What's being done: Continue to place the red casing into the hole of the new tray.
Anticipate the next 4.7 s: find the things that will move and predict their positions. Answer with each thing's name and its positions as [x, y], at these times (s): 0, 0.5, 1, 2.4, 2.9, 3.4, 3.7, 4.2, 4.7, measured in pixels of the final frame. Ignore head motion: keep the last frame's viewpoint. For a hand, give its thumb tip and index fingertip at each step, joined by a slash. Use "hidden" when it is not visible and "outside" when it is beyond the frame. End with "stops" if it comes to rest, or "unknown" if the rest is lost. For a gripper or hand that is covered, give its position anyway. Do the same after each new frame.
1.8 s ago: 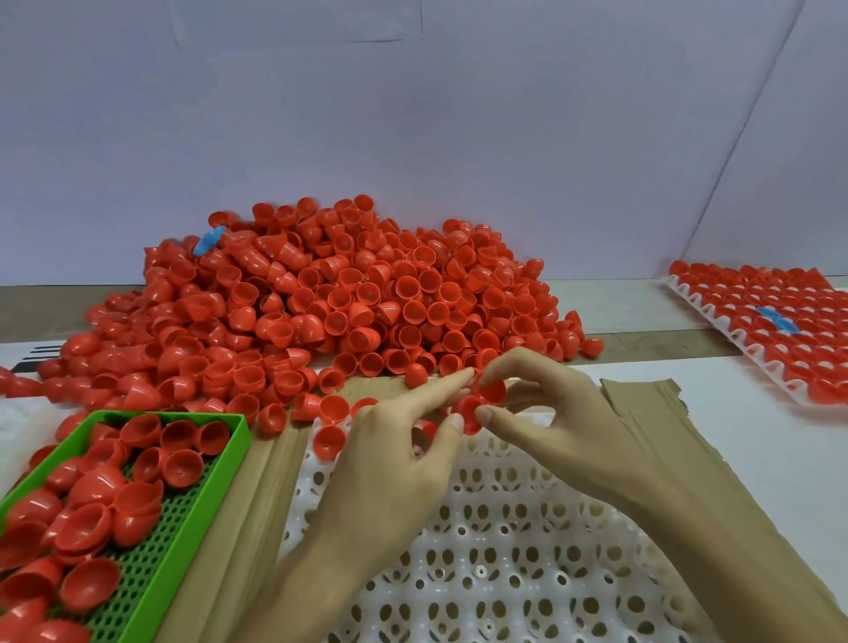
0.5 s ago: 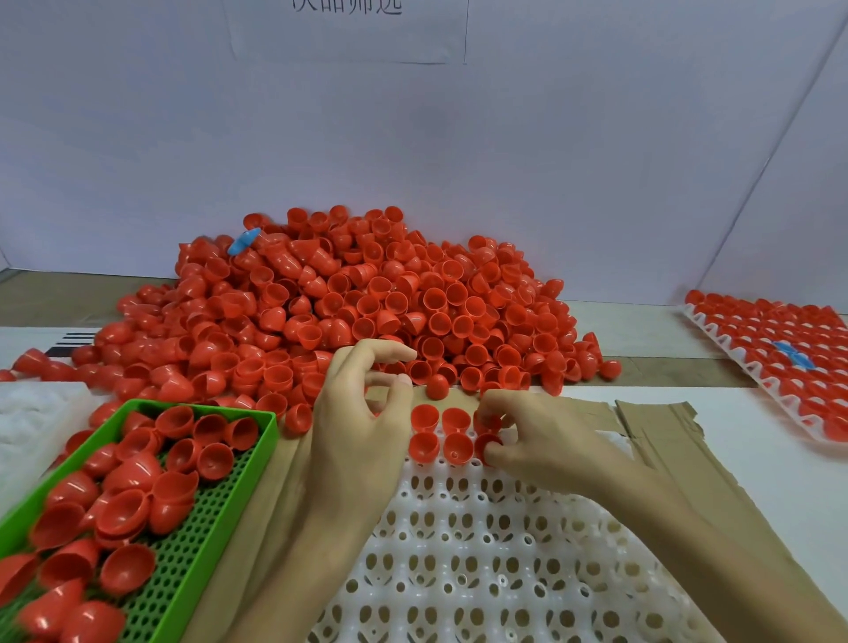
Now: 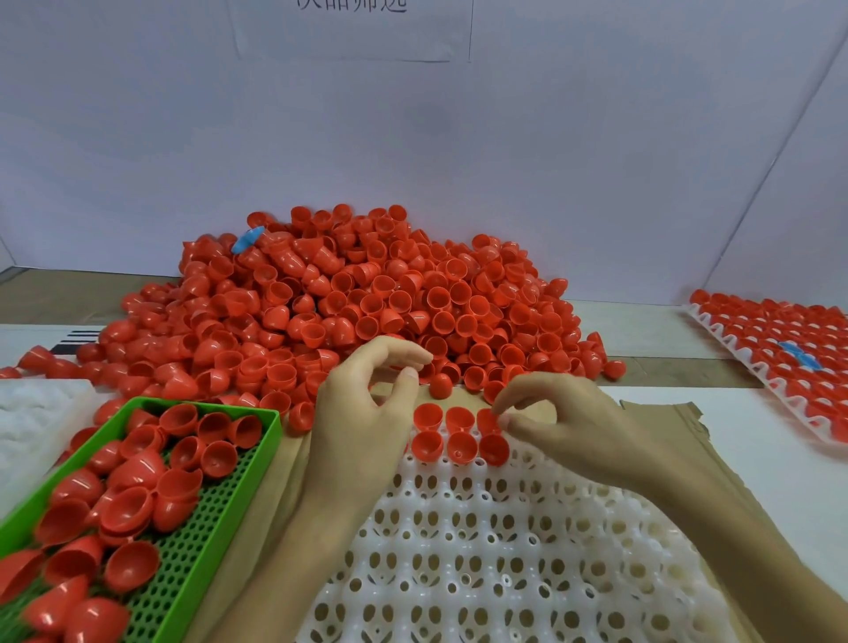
red hinged egg-shaped casing: hidden hidden [432, 286] [568, 476] [564, 441] [537, 444] [534, 443] stops
left hand: [411, 368]/[439, 355] [419, 326]/[426, 295] [418, 280]/[431, 279] [523, 445]/[533, 434] [472, 423]/[481, 411] [430, 415]/[459, 420] stops
right hand: [492, 413]/[482, 414] [536, 408]/[530, 420] [552, 395]/[545, 407] [522, 472]/[527, 455] [534, 435]/[528, 431] [527, 442]/[520, 437] [531, 440]/[511, 429] [520, 444]/[506, 428] [515, 440]/[504, 421]

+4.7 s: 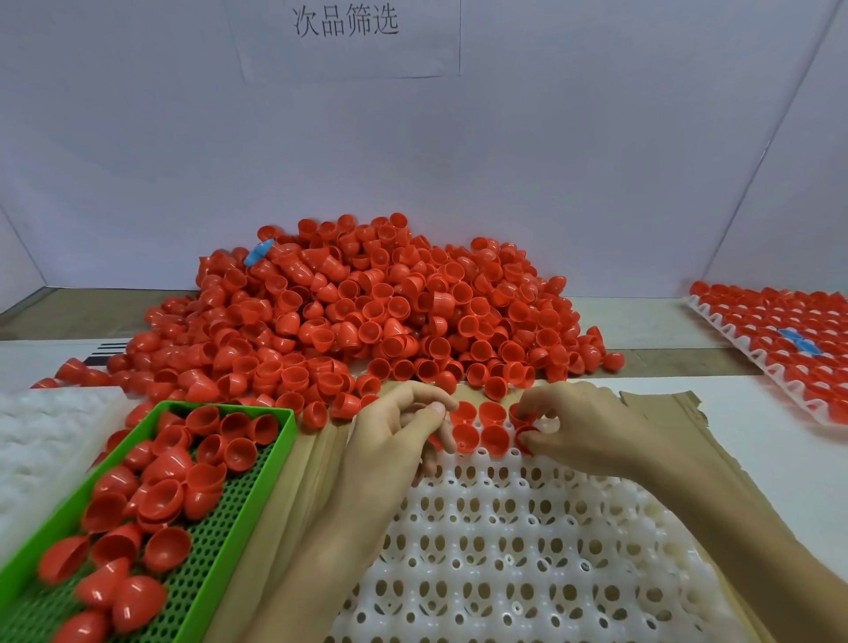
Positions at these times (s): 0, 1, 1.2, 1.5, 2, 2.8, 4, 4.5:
red hinged egg-shaped casing: hidden [511, 360] [494, 388] [481, 396] [457, 402] [501, 414] [552, 427] [549, 425]
left hand: [434, 407]/[459, 409] [451, 403]/[450, 373] [481, 409]/[466, 358] [489, 428]/[479, 370] [447, 384]/[459, 405] [462, 391]/[472, 374] [378, 387]/[404, 381] [376, 387]/[402, 382]
right hand: [514, 430]/[505, 412] [514, 344]/[513, 351] [494, 365]/[495, 371] [487, 382]/[487, 386] [471, 408]/[468, 392] [511, 423]/[497, 414] [516, 421]/[509, 407] [518, 429]/[506, 417]

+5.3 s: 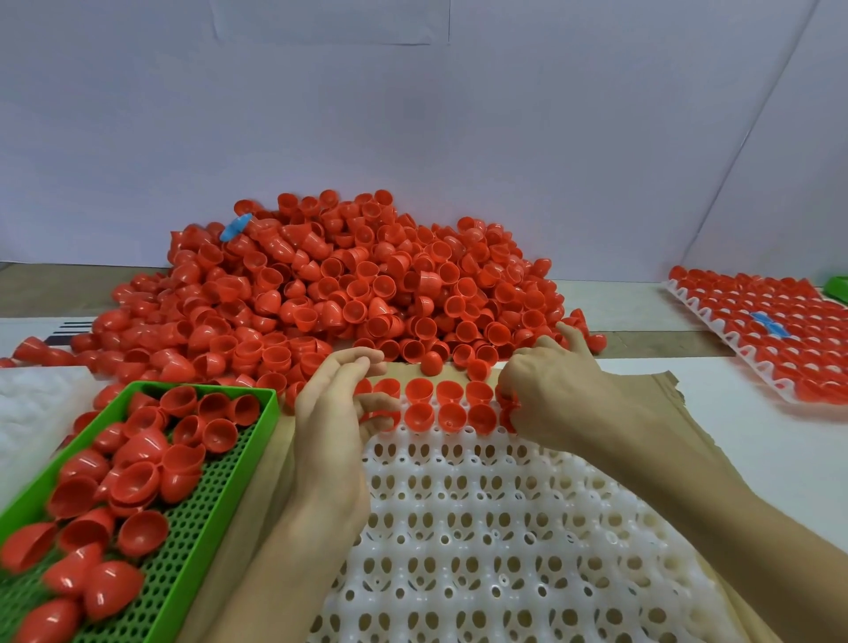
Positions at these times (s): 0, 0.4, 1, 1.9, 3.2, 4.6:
red hinged egg-shaped casing: hidden hidden [484, 346] [485, 363] [570, 407] [575, 410]
left hand: [360, 367]/[387, 360] [365, 367]/[395, 362] [380, 370]/[408, 368] [474, 386]/[473, 362] [406, 358]/[431, 338] [406, 352]/[429, 351]
right hand: [517, 398]/[519, 404] [503, 322]/[487, 331] [486, 332]/[467, 333] [494, 354]/[511, 349] [560, 412]/[550, 402] [569, 393]/[554, 392]

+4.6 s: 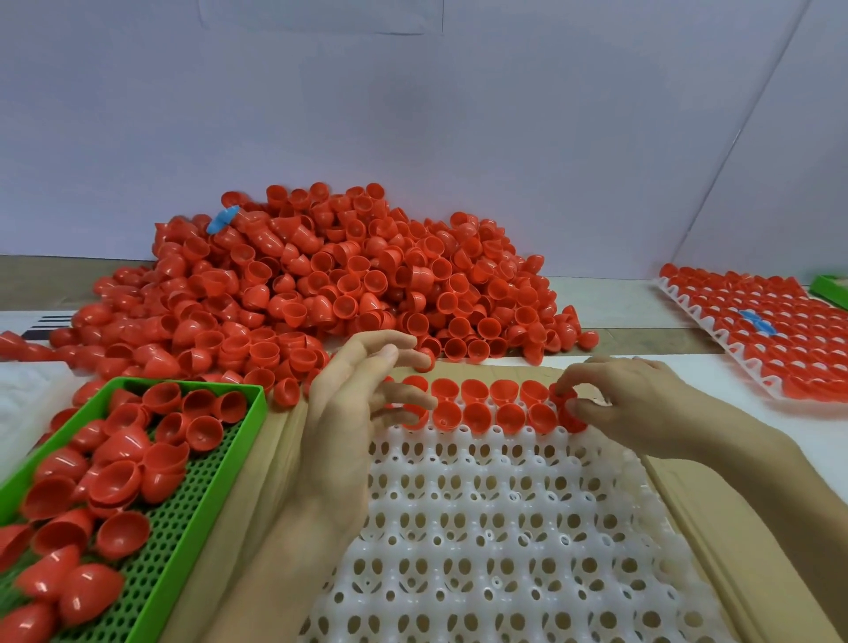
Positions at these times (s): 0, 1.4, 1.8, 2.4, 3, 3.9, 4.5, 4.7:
red hinged egg-shaped casing: hidden [416, 289] [450, 286] [513, 395] [554, 387] [597, 407] stops
left hand: [396, 348]/[421, 347] [426, 301]/[411, 315] [449, 283]/[452, 285] [515, 391]/[508, 381] [524, 428]/[527, 377] [421, 389]/[444, 386] [392, 388]/[421, 391] [388, 387]/[419, 392]
right hand: [561, 390]/[546, 389] [525, 424]/[500, 433] [555, 397]/[531, 405] [541, 401]/[530, 385] [543, 392]/[536, 378] [593, 414]/[581, 401] stops

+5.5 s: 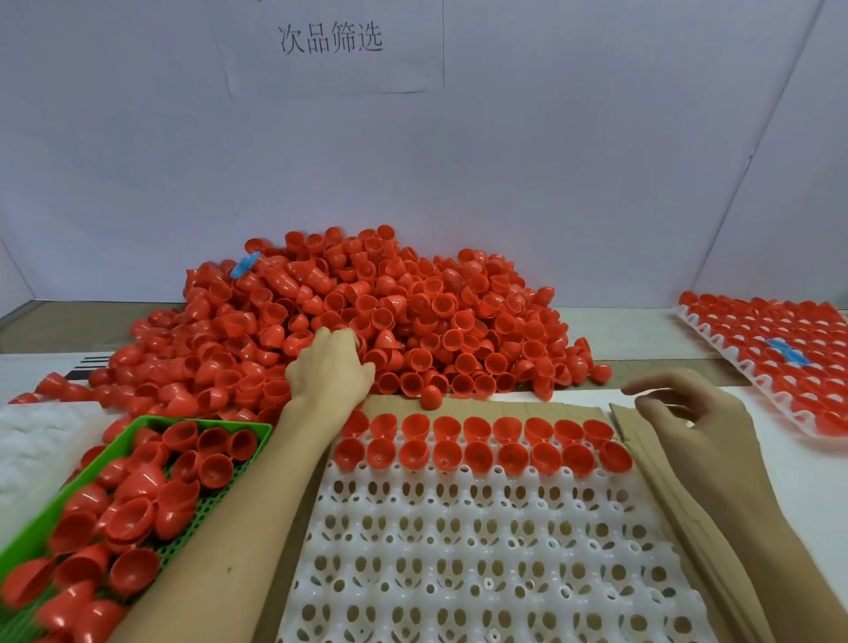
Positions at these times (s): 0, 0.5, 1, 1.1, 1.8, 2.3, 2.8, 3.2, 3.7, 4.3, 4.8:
red hinged egg-shaped casing: hidden [363, 325] [385, 422] [378, 450] [311, 465] [322, 474] [320, 473] [335, 490] [335, 515] stops
left hand: [369, 356]/[351, 337] [366, 320]/[366, 324] [396, 448]/[384, 417] [383, 471]/[384, 426] [301, 436]/[302, 412] [316, 440]/[331, 406] [323, 462]/[326, 427] [353, 491]/[355, 443] [336, 473]/[347, 458] [343, 492]/[359, 468] [337, 481]/[355, 467]
right hand: [638, 401]/[623, 396] [640, 400]/[621, 398] [581, 395]/[559, 400] [519, 406]/[498, 409] [352, 448]/[344, 466] [350, 463]/[333, 447] [368, 445]/[354, 445] [358, 455]/[343, 451] [343, 495]/[346, 494] [362, 460]/[352, 481] [417, 445]/[398, 419]

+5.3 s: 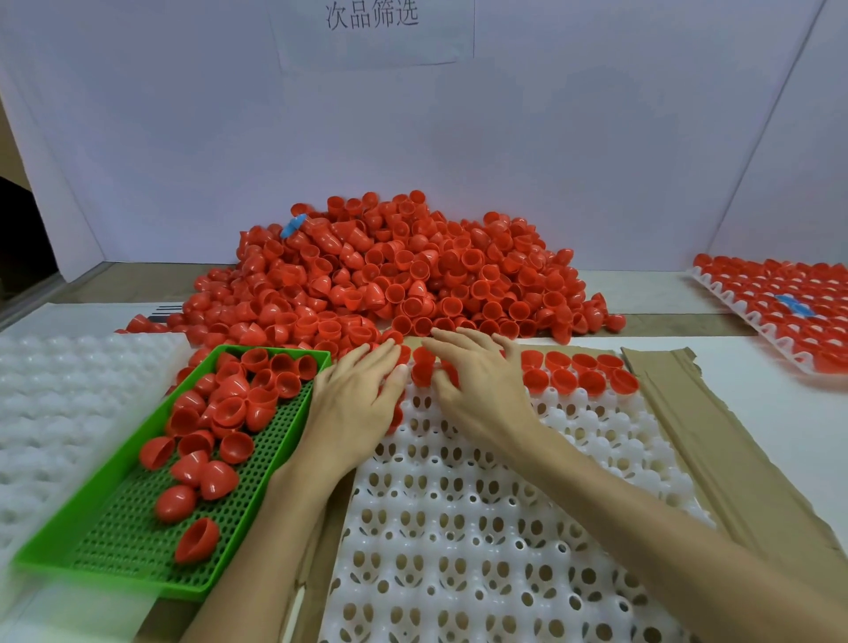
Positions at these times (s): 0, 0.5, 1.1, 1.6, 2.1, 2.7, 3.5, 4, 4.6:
red hinged egg-shaped casing: hidden hidden hidden [373, 300] [420, 300] [430, 332] [442, 343] [427, 367] [420, 410]
red hinged egg-shaped casing: hidden hidden hidden hidden [387, 302] [395, 342] [371, 322] [350, 346] [345, 348]
left hand: [400, 363]/[400, 336] [402, 368]/[403, 342] [373, 320]/[391, 303] [369, 308]/[376, 301] [376, 290]/[378, 272] [382, 325]/[392, 308] [342, 312]/[354, 296] [335, 307]/[367, 302] [331, 311]/[361, 307]
right hand: [435, 363]/[418, 335] [425, 376]/[409, 353] [437, 355]/[420, 351] [449, 348]/[433, 358] [431, 338]/[443, 294] [420, 355]/[431, 297] [438, 341]/[437, 322] [430, 361]/[412, 349] [422, 394]/[397, 394]

